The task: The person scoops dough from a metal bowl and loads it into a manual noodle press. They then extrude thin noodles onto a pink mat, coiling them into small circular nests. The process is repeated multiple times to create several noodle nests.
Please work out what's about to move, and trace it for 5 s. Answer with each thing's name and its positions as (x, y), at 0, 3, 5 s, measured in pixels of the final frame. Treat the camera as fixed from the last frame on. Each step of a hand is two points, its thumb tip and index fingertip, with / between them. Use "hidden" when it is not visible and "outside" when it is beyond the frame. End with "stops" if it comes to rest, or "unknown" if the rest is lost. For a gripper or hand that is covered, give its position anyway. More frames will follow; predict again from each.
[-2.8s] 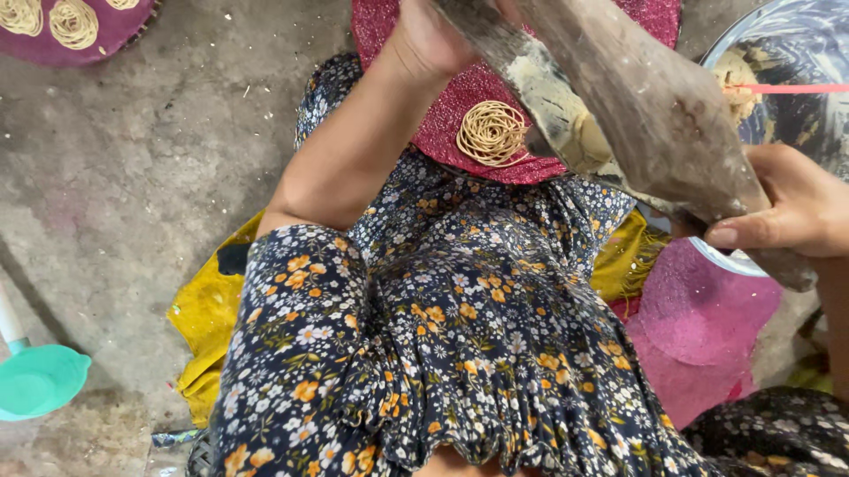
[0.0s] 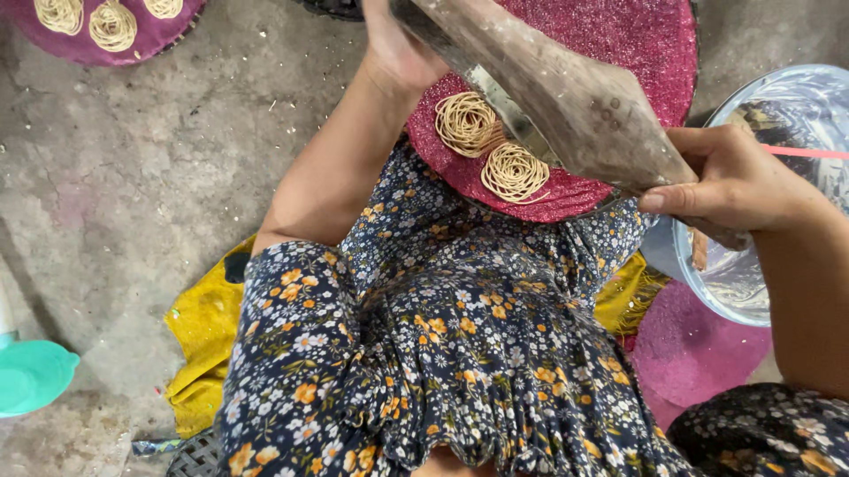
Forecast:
wooden noodle press plunger half: (577, 106) (558, 20) (699, 173)
wooden noodle press barrel half: (511, 113) (496, 43) (629, 164)
right hand: (646, 204)/(634, 159) (629, 90)/(607, 79) (741, 243)/(718, 238)

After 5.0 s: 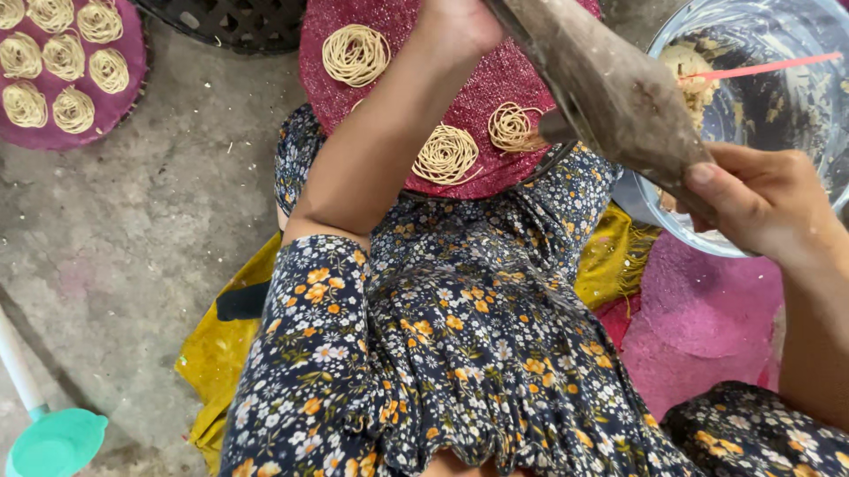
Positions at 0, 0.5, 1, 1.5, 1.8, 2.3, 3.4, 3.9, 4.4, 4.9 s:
wooden noodle press plunger half: (634, 103) (579, 112) (600, 117) (627, 111) (657, 104) (575, 67) (160, 180) (160, 167) (158, 150) (173, 148)
wooden noodle press barrel half: (564, 113) (526, 128) (551, 134) (571, 116) (600, 99) (515, 61) (214, 144) (214, 133) (218, 124) (228, 121)
right hand: (691, 163)/(673, 165) (646, 179)/(636, 179) (652, 194)/(648, 185) (671, 187)/(668, 176) (695, 178)/(682, 172) (610, 139)/(593, 140) (505, 184)/(494, 171) (511, 174)/(501, 159) (577, 124)/(575, 118) (552, 125)/(562, 123)

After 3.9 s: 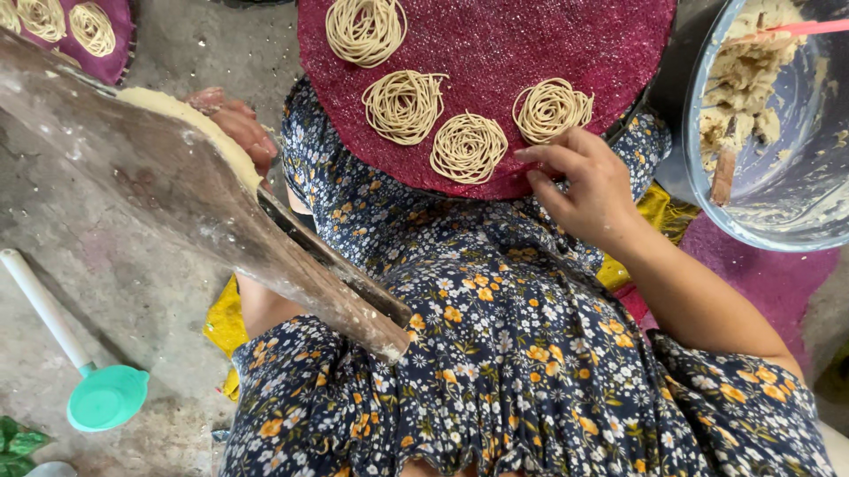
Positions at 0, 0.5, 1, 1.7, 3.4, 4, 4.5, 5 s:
wooden noodle press plunger half: (159, 183) (154, 166) (170, 164) (179, 166) (602, 14) (791, 186) outside outside
wooden noodle press barrel half: (212, 139) (216, 130) (227, 127) (234, 124) (554, 9) (611, 153) (842, 39) outside
left hand: (278, 163)/(250, 127) (283, 157)/(256, 123) (297, 147)/(272, 116) (301, 144)/(278, 115) outside (561, 152)/(569, 126) (794, 64)/outside (842, 32)/outside
right hand: (540, 171)/(529, 153) (620, 107)/(618, 99) (590, 106)/(602, 103) (587, 105)/(597, 98) unknown

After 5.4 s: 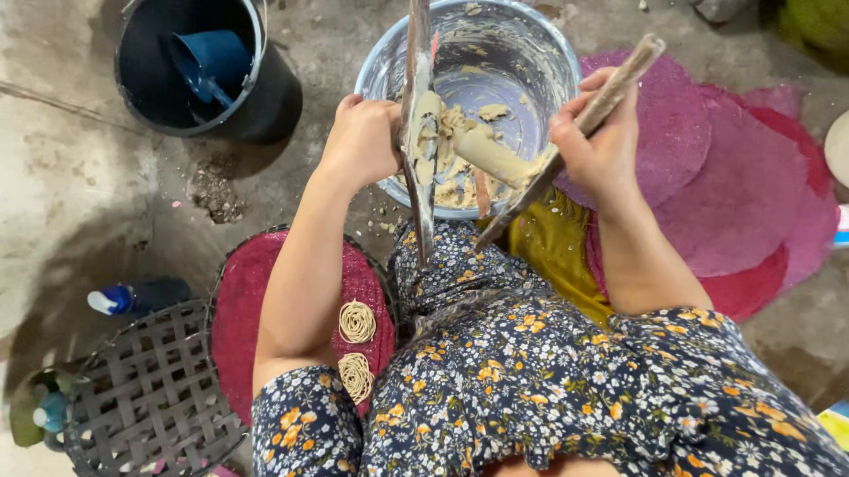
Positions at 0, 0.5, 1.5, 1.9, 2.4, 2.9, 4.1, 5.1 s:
wooden noodle press plunger half: (557, 156) (553, 141) (395, 134) hidden hidden hidden (249, 334) (404, 199)
wooden noodle press barrel half: (419, 133) (409, 140) hidden hidden hidden hidden outside (393, 138)
wooden-handled knife: (480, 183) (480, 183) (480, 183) (480, 183) (480, 183) (504, 148) (482, 155) (425, 90)
left hand: (403, 152)/(406, 134) (388, 162)/(386, 151) (468, 127)/(475, 89) (360, 79)/(360, 45) (78, 468)/(62, 447) outside (159, 437)/(115, 444) (395, 150)/(380, 127)
right hand: (565, 115)/(594, 85) (565, 95)/(602, 67) (482, 202)/(498, 147) (517, 246)/(532, 215) (491, 147)/(508, 148) (538, 161)/(529, 152) (480, 155)/(492, 162) (400, 123)/(392, 122)

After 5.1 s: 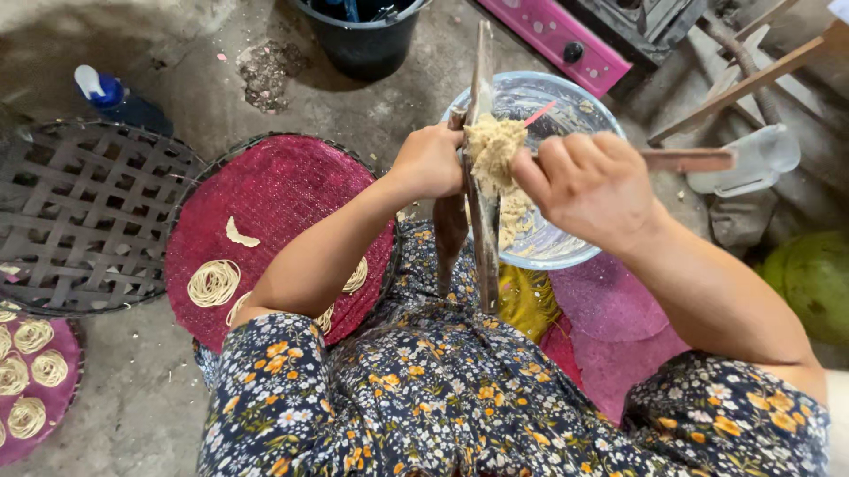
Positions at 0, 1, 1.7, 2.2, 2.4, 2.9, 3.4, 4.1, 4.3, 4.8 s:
wooden noodle press plunger half: (450, 219) (455, 217) (437, 202) (438, 196) (444, 205) (439, 208) stops
wooden noodle press barrel half: (480, 166) (482, 166) (471, 151) (453, 132) (470, 145) (458, 139) (465, 147) (456, 144) (465, 148) (474, 146)
wooden-handled knife: (630, 160) (620, 157) (648, 133) (649, 113) (632, 128) (624, 112) (618, 128) (616, 136) (614, 126) (602, 145)
left hand: (476, 175)/(474, 148) (469, 170)/(470, 144) (462, 159)/(461, 135) (451, 145)/(444, 128) (464, 159)/(459, 132) (451, 151)/(445, 134) (457, 148)/(449, 130) (448, 163)/(442, 134) (455, 155)/(447, 130) (460, 163)/(452, 134)
right hand: (534, 163)/(530, 157) (541, 158)/(547, 154) (607, 142)/(637, 135) (635, 124)/(655, 116) (600, 136)/(622, 131) (614, 122)/(634, 111) (607, 140)/(634, 127) (593, 144)/(603, 139) (609, 134)/(628, 132) (550, 147)/(567, 149)

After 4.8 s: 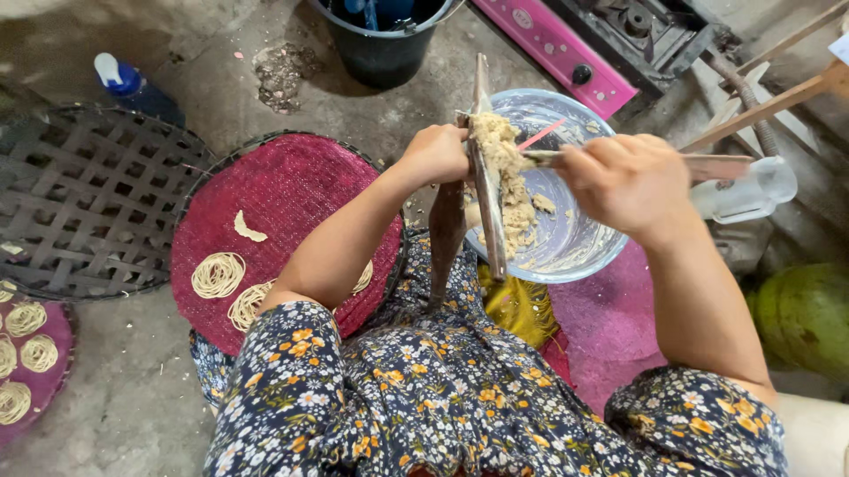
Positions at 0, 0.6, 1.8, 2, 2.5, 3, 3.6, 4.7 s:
wooden noodle press plunger half: (446, 219) (476, 201) (468, 206) (476, 204) (459, 174) (372, 167) (273, 190) (98, 359)
wooden noodle press barrel half: (484, 159) (509, 139) (463, 119) (415, 93) (332, 194) (297, 218) (270, 206) (114, 400)
wooden-handled knife: (617, 163) (562, 140) (569, 214) hidden hidden hidden hidden hidden
left hand: (470, 174)/(463, 146) (491, 141)/(484, 121) (473, 124)/(484, 110) (430, 105)/(474, 95) (357, 212)/(362, 166) (301, 242)/(302, 209) (282, 231)/(264, 204) (144, 371)/(75, 334)
right hand: (561, 164)/(578, 166) (569, 161)/(581, 163) (569, 219)/(577, 218) (546, 206)/(499, 201) (506, 170)/(430, 171) (365, 216)/(391, 118) (291, 259)/(259, 185) (253, 221)/(245, 218)

